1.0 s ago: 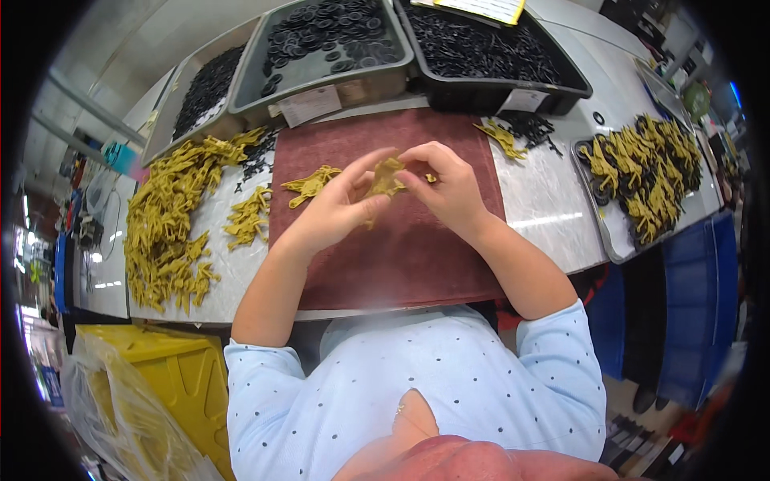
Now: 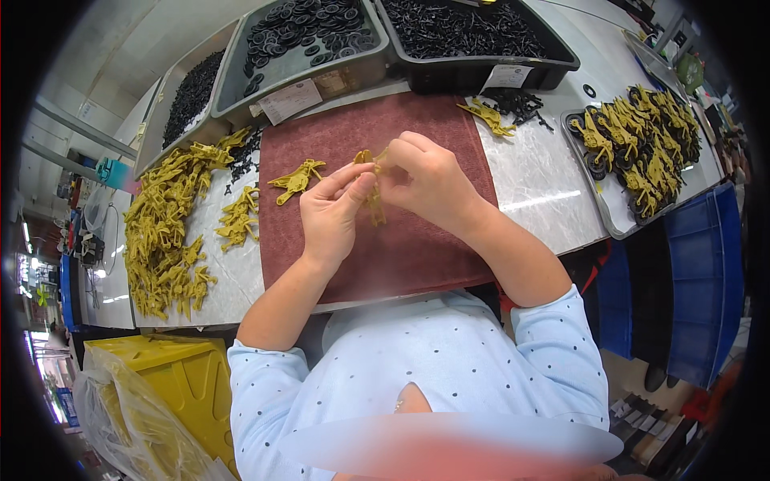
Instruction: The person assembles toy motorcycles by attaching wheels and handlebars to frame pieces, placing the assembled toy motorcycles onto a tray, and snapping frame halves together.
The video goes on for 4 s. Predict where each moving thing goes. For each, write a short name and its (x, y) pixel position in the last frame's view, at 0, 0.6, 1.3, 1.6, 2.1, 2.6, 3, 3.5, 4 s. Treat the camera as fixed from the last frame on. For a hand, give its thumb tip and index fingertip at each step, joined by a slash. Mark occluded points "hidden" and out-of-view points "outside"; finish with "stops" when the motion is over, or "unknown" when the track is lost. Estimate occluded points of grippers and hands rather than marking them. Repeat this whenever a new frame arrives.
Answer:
yellow motorcycle frame half: (378, 186) (397, 154) (454, 138) (452, 143) (460, 150) (448, 146) (449, 143) (434, 148) (434, 148)
yellow motorcycle frame half: (371, 190) (332, 173) (249, 228) (233, 241) stops
yellow motorcycle frame half: hidden (379, 166) (379, 166) (379, 166) (379, 166) (376, 138) (351, 145) stops
yellow motorcycle frame piece: hidden hidden (198, 285) (198, 285) (198, 285) (198, 285) (198, 285) (202, 271) (327, 240)
left hand: (366, 180)/(370, 166) (314, 160)/(326, 148) (259, 239)/(264, 228) (290, 194)/(291, 167) (353, 177)/(348, 135) (366, 148)/(364, 139) (311, 176)/(307, 153) (220, 274)/(204, 259) (346, 245)/(334, 203)
right hand: (387, 174)/(390, 167) (416, 146)/(421, 142) (479, 148)/(493, 149) (479, 159)/(486, 152) (484, 164)/(489, 159) (475, 154)/(478, 150) (478, 152)/(476, 143) (474, 143)/(473, 134) (376, 253)/(359, 239)

